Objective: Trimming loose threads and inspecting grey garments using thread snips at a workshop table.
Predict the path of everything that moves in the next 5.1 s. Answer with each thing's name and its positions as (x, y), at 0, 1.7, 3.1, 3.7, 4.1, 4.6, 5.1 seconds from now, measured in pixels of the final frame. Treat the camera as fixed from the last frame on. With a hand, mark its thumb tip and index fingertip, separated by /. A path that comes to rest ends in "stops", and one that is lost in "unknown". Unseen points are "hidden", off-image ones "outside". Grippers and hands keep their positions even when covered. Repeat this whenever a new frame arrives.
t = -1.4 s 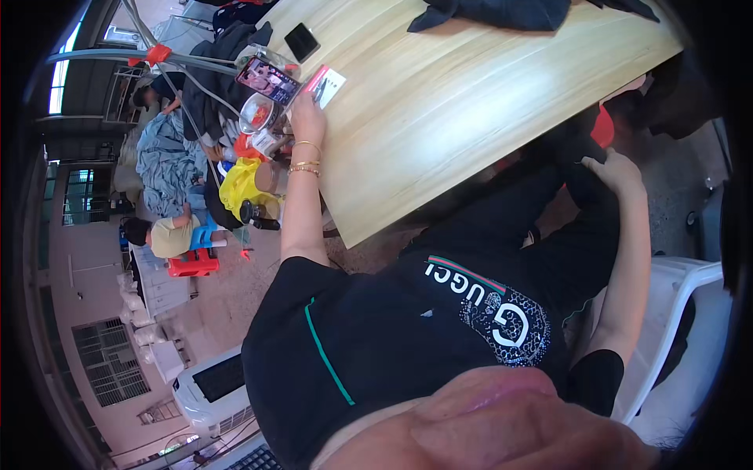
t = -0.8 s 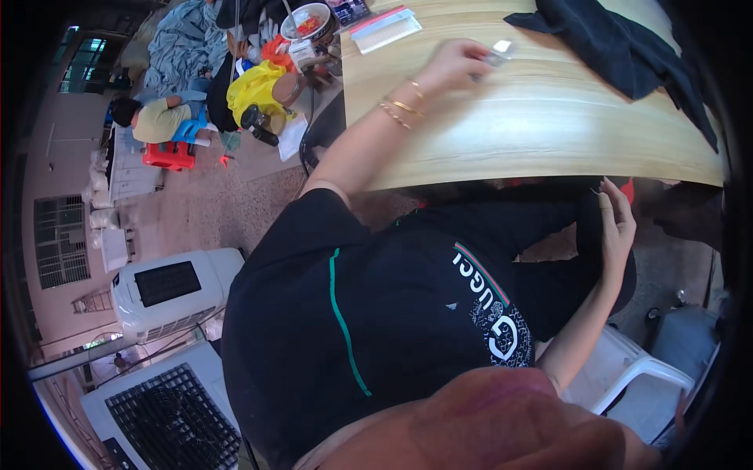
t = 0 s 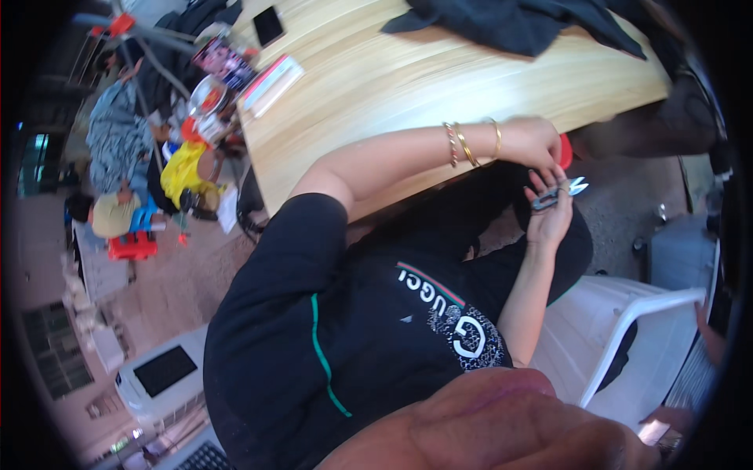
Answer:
metal thread snips: (559, 194) (565, 206) (558, 159) (591, 161) (539, 148) (602, 245) (641, 404)
dark grey buttoned garment: (512, 21) (474, 72) (475, 126) (468, 143) (449, 144) (523, 193) (541, 243)
left hand: (549, 167)/(548, 164) outside (483, 184)/(495, 167) (403, 52)/(403, 44) (352, 42)/(342, 30) (423, 147)/(437, 106) (326, 16)/outside
right hand: (567, 180)/(555, 165) (577, 197)/(562, 178) (541, 144)/(554, 127) (572, 145)/(581, 136) (519, 143)/(529, 141) (675, 272)/(666, 274) (660, 362)/(644, 372)

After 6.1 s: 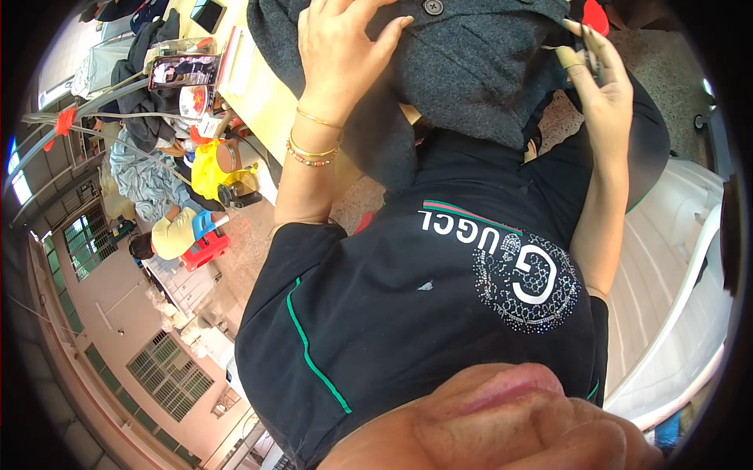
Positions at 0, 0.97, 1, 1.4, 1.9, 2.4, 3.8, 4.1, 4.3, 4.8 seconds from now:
metal thread snips: (591, 61) (636, 80) (642, 83) (648, 91) (651, 97) (608, 85) (604, 117) (610, 134) (606, 141) (600, 132)
dark grey buttoned garment: (459, 65) (373, 48) (376, 46) (386, 49) (399, 51) (378, 57) (373, 71) (377, 67) (385, 67) (383, 69)
left hand: (398, 14)/outside (530, 15)/(549, 23) (537, 16)/(554, 26) (556, 19)/(562, 39) (550, 26)/(565, 37) (543, 24)/(551, 42) (551, 93)/(553, 97) (560, 85)/(566, 92) (565, 86)/(571, 93) (566, 96)/(567, 100)
right hand: (572, 58)/(577, 25) (613, 61)/(613, 51) (619, 62)/(618, 53) (626, 70)/(626, 58) (634, 77)/(632, 63) (578, 73)/(580, 85) (618, 88)/(597, 68) (651, 178)/(663, 161) (590, 136)/(608, 109) (587, 135)/(601, 109)

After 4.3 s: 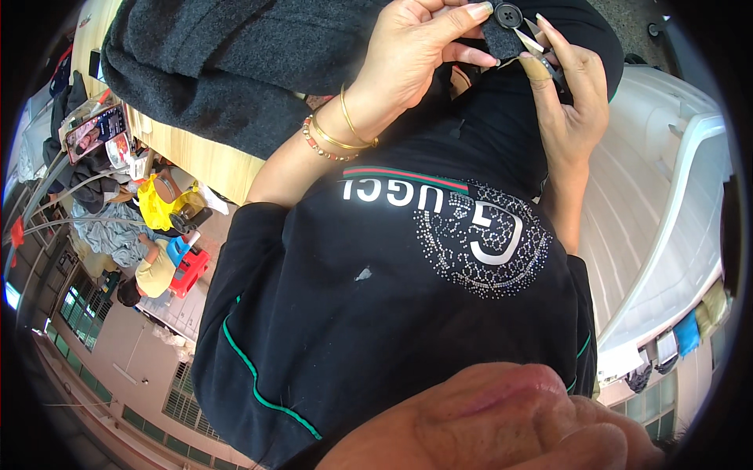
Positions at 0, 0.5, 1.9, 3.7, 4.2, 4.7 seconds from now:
metal thread snips: (544, 58) (534, 49) (159, 36) hidden hidden hidden
dark grey buttoned garment: (247, 61) (247, 63) outside (402, 23) outside outside
left hand: (472, 4)/(483, 10) (477, 16)/(480, 20) (155, 54)/(160, 39) (278, 19)/outside unknown
right hand: (522, 56)/(537, 20) (517, 56)/(528, 22) (383, 13)/outside unknown

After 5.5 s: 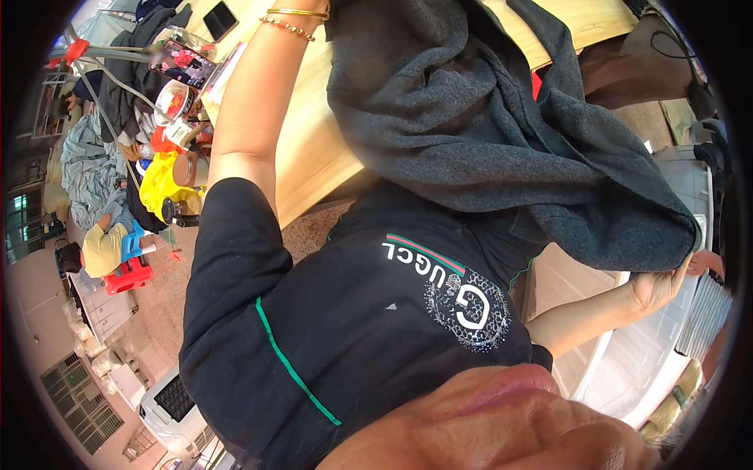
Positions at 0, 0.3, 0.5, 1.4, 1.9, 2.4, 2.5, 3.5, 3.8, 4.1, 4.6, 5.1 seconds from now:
dark grey buttoned garment: (494, 129) (500, 137) (513, 152) (450, 108) (442, 100) (444, 102) (446, 103) (447, 106) (448, 107) (442, 101) (489, 137) (446, 113)
left hand: outside outside (560, 96)/(554, 80) (564, 180)/(562, 160) (540, 199)/(547, 172) (535, 192)/(541, 173) (534, 192)/(541, 174) (539, 191)/(543, 179) (545, 187)/(540, 175) (545, 153)/(542, 142) (477, 130)/(472, 118) (555, 181)/(547, 152)
right hand: (684, 259)/(685, 241) (691, 236)/(697, 228) (651, 208)/(658, 201) (558, 202)/(550, 184) (561, 198)/(559, 188) (555, 193)/(555, 182) (555, 197)/(566, 167) (554, 195)/(568, 182) (556, 190)/(566, 180) (573, 206)/(576, 189) (609, 217)/(617, 202) (556, 222)/(560, 210)

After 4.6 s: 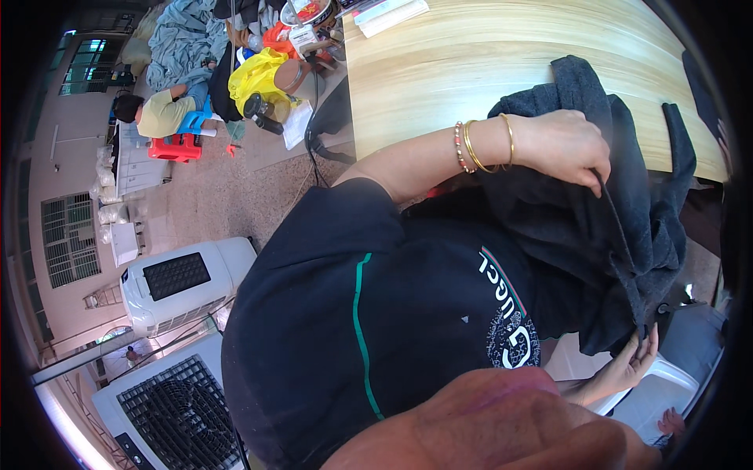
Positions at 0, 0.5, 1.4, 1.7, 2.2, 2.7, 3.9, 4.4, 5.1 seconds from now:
dark grey buttoned garment: (594, 206) (579, 167) (581, 173) (580, 170) (582, 173) (583, 176) (589, 193) (589, 190) (595, 191)
left hand: (594, 197)/(594, 183) (633, 282)/(639, 253) (615, 291)/(629, 270) (610, 285)/(625, 268) (609, 291)/(621, 282) (619, 269)/(619, 260) (629, 298)/(633, 280) (616, 295)/(628, 276) (604, 297)/(621, 286)
right hand: (642, 333)/(654, 324) (609, 313)/(620, 306) (622, 303)/(632, 290) (618, 302)/(637, 285) (609, 301)/(629, 294) (622, 292)/(633, 284) (616, 314)/(628, 308) (619, 309)/(632, 298) (610, 306)/(640, 284)

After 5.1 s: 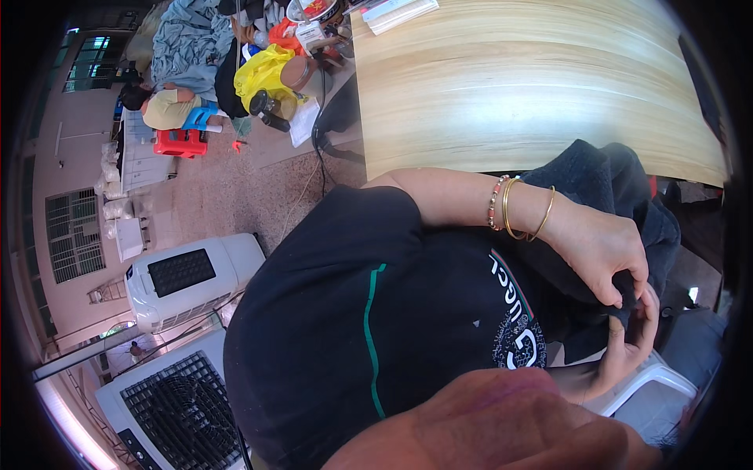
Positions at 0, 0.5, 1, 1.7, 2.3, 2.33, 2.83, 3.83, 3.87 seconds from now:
dark grey buttoned garment: (606, 197) (605, 198) (603, 199) (608, 252) (597, 263) (599, 264) (647, 280) (645, 270) (643, 270)
left hand: (611, 305)/(628, 295) (613, 302)/(625, 298) (620, 294)/(622, 283) (595, 256)/(594, 244) (620, 221)/(620, 227) (623, 220)/(623, 225) (614, 275)/(616, 274) (591, 263)/(605, 257) (590, 262)/(604, 255)
right hand: (616, 314)/(646, 293) (612, 311)/(633, 303) (627, 304)/(637, 298) (611, 343)/(619, 330) (613, 365)/(626, 361) (613, 368)/(627, 365) (572, 314)/(588, 303) (586, 287)/(601, 287) (585, 286)/(601, 287)

